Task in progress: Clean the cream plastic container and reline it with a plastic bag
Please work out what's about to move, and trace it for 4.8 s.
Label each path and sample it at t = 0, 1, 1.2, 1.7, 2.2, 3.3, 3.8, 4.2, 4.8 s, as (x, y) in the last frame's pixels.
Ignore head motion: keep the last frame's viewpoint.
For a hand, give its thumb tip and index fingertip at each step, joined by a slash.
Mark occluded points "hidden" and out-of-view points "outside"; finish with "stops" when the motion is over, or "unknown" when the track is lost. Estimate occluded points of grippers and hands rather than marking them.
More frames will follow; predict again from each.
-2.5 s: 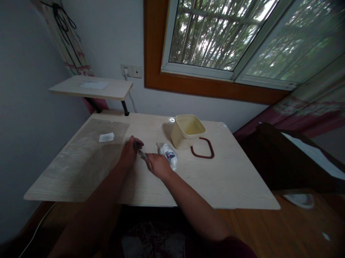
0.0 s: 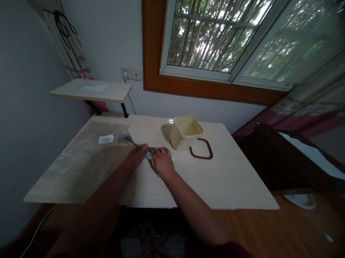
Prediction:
clear plastic bag of trash: (149, 155) (154, 158) (159, 161) (214, 164) (226, 155) (229, 157) stops
left hand: (147, 145)/(148, 151) (126, 136)/(125, 146) (129, 136)/(126, 146) (133, 139)/(129, 144) (135, 140)/(132, 142) (139, 142)/(138, 143) (133, 139)/(132, 136) (101, 140)/(97, 137) (102, 143)/(98, 144)
right hand: (150, 159)/(151, 155) (154, 163)/(153, 153) (158, 165)/(155, 157) (216, 162)/(211, 155) (230, 147)/(231, 147) (168, 162)/(164, 159) (168, 162)/(163, 158) (169, 161)/(163, 157) (170, 161)/(164, 157)

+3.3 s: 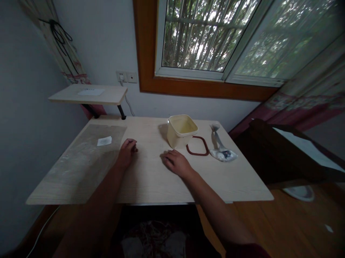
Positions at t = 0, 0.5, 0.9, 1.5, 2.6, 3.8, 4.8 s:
small white wipe: (105, 141) (105, 141) (105, 141) (105, 141) (133, 146) (163, 158) (165, 153)
left hand: (136, 142)/(135, 143) (130, 140)/(129, 136) (100, 142)/(96, 140) (101, 145)/(97, 147) (128, 147)/(125, 147) (158, 155)/(155, 152) (173, 122)/(170, 127)
right hand: (165, 159)/(161, 157) (165, 160)/(160, 156) (166, 159)/(161, 155) (167, 159)/(161, 155) (167, 159)/(162, 154) (167, 158)/(165, 157) (170, 154)/(169, 153)

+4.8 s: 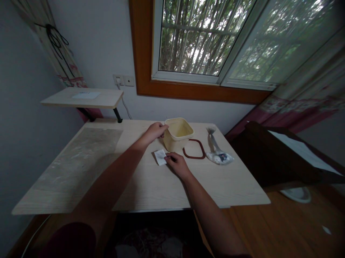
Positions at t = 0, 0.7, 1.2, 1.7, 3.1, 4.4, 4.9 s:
small white wipe: (161, 157) (161, 157) (162, 156) (159, 155) (155, 144) (148, 145) (147, 146)
cream plastic container: (177, 134) (156, 127) (146, 134) (145, 135) (151, 133) (155, 135) (156, 136)
left hand: (169, 126)/(165, 131) (145, 125)/(144, 128) (134, 135)/(132, 136) (134, 137)/(133, 139) (142, 143)/(137, 142) (146, 143)/(142, 146) (147, 144)/(144, 147)
right hand: (166, 158)/(164, 157) (166, 158)/(164, 157) (168, 157)/(166, 156) (166, 155)/(165, 154) (162, 144)/(162, 144) (148, 154)/(149, 145) (146, 155)/(148, 146)

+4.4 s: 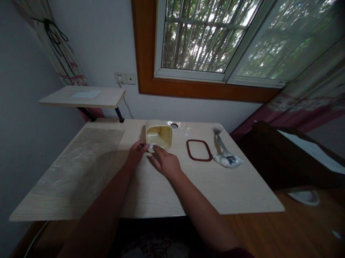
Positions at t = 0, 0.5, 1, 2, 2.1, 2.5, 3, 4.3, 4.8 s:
small white wipe: (151, 148) (151, 148) (152, 149) (160, 145) (160, 144) (155, 146) (154, 146) hidden hidden
right hand: (152, 157)/(153, 147) (150, 158)/(151, 148) (151, 157)/(154, 146) (162, 155)/(160, 146) (163, 155)/(160, 145) (163, 157)/(157, 147) (162, 157)/(157, 146) (151, 143)/(155, 142) (155, 142)/(158, 141)

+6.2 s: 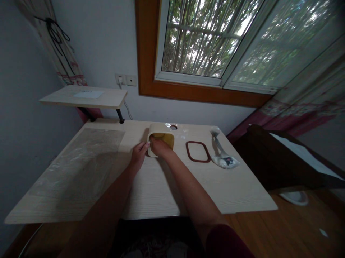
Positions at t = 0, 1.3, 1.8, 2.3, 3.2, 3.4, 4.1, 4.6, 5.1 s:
left hand: (149, 143)/(146, 151) (147, 140)/(150, 142) (150, 141)/(152, 147) (150, 143)/(150, 149) (151, 145)/(151, 151) (151, 145)/(151, 151) (153, 144)/(153, 151) stops

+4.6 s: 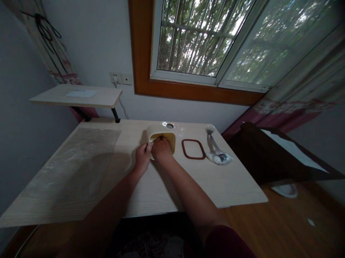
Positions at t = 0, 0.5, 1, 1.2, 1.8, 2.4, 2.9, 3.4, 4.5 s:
right hand: (154, 144)/(159, 139) (152, 145)/(154, 146) (149, 144)/(150, 142) (148, 144)/(149, 142) (148, 145)/(150, 142) (147, 144)/(148, 142) (150, 145)/(151, 144) (153, 158)/(153, 160) (152, 157)/(151, 155)

